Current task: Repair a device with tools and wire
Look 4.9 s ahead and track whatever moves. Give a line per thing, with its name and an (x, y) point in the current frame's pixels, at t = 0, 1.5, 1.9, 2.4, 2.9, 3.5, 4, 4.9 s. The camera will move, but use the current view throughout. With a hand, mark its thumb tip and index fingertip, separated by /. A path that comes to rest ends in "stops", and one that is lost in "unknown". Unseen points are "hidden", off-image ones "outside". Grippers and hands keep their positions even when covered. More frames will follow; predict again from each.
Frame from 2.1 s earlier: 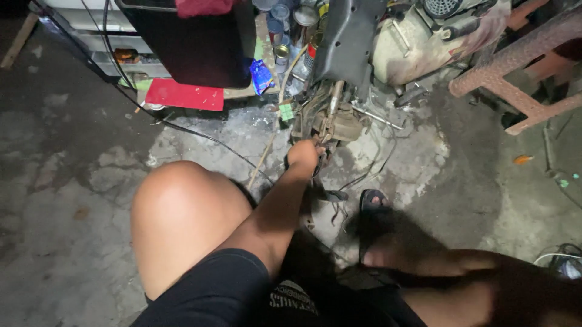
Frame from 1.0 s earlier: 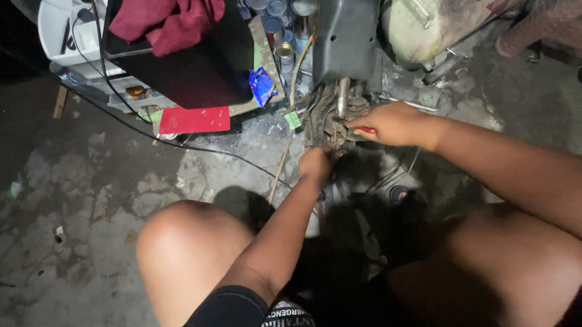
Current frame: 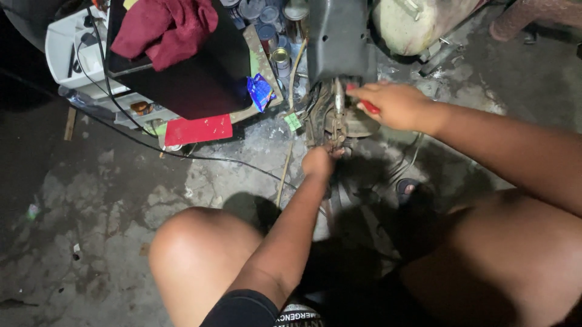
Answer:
red-handled pliers: (362, 102) (351, 116) (355, 124) (355, 126) (351, 126) (351, 134) (357, 130) (352, 131)
right hand: (360, 111)/(350, 102) (348, 119)/(344, 118) (353, 131)/(345, 124) (353, 127)/(342, 122) (349, 126)/(345, 130) (348, 135)/(345, 132) (353, 133)/(353, 132) (348, 134)/(343, 133)

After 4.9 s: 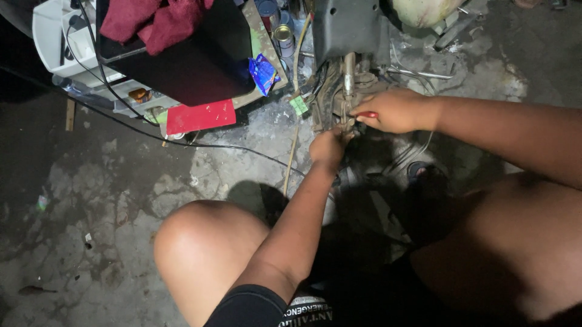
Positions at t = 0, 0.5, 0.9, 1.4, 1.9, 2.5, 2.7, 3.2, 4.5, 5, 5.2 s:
red-handled pliers: (363, 114) (362, 111) (365, 100) (367, 102) (367, 102) (366, 105) (367, 104) (366, 106) (388, 84) (392, 83) (399, 71)
right hand: (359, 119)/(354, 117) (355, 112)/(351, 112) (361, 108)/(361, 117) (365, 107)/(363, 115) (363, 107)/(360, 113) (358, 108)/(355, 109) (359, 109)/(358, 112) (360, 110)/(362, 115) (380, 86)/(390, 98) (385, 84)/(394, 93) (390, 76)/(410, 92)

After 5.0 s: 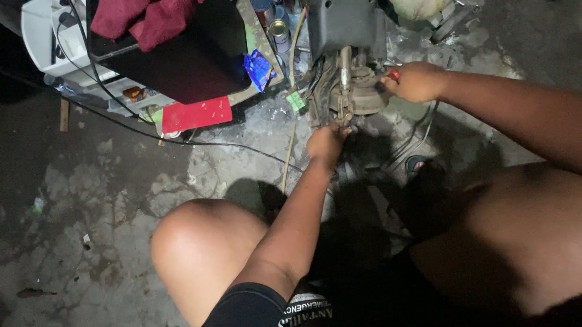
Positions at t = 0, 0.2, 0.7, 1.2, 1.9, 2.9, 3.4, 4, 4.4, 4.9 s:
red-handled pliers: (389, 77) (396, 65) (376, 68) (373, 84) (369, 83) (386, 71) (422, 112) (438, 115) (460, 115) (468, 120)
left hand: (346, 132)/(341, 133) (342, 135)/(337, 134) (348, 130)/(342, 133) (349, 131)/(341, 130) (346, 131)/(343, 132) (347, 130)/(341, 127) (348, 131)/(338, 134) (348, 138)/(336, 140) (357, 140)/(347, 135) (366, 140)/(356, 128)
right hand: (382, 79)/(391, 87) (387, 70)/(407, 86) (371, 70)/(370, 75) (376, 86)/(364, 82) (371, 88)/(359, 81) (380, 77)/(397, 84) (419, 117)/(434, 119) (431, 118)/(447, 130) (453, 119)/(468, 131) (463, 123)/(478, 133)

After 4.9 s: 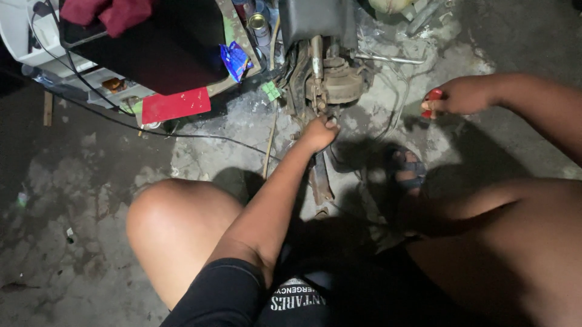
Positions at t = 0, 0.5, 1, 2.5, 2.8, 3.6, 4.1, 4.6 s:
red-handled pliers: (429, 104) (430, 105) (430, 106) (414, 106) (412, 105) (408, 103) (412, 104) (406, 102)
left hand: (339, 127)/(330, 117) (338, 119)/(331, 120) (338, 117)/(330, 115) (336, 116)/(331, 115) (338, 116)/(330, 116) (334, 118)/(325, 126) (335, 120)/(326, 126) (335, 119)/(317, 121)
right hand: (424, 106)/(440, 117) (424, 109)/(440, 120) (426, 110)/(439, 120) (406, 110)/(425, 119) (405, 110)/(419, 119) (400, 109)/(423, 119) (408, 109)/(417, 115) (398, 107)/(414, 117)

